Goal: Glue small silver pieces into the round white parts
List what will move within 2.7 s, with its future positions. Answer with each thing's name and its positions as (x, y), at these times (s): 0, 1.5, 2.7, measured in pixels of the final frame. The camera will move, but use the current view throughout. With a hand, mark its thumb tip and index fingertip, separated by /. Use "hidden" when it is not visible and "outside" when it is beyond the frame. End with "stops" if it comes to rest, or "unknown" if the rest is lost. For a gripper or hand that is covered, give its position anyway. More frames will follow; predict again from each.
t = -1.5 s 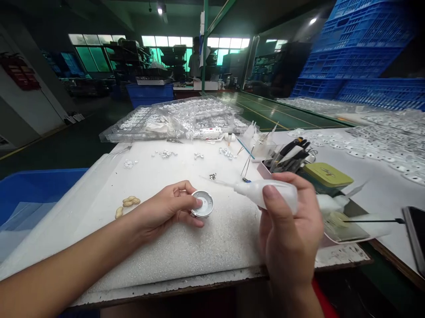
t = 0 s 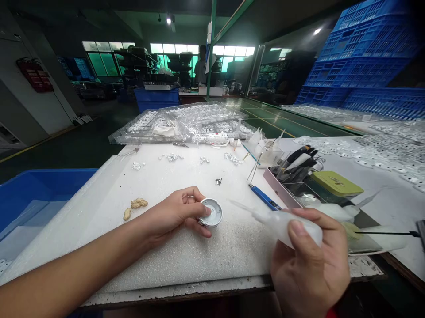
translucent white glue bottle: (287, 226) (252, 230) (252, 230)
thin dark applicator stick: (397, 233) outside hidden
right hand: (291, 218)/(298, 214) outside unknown

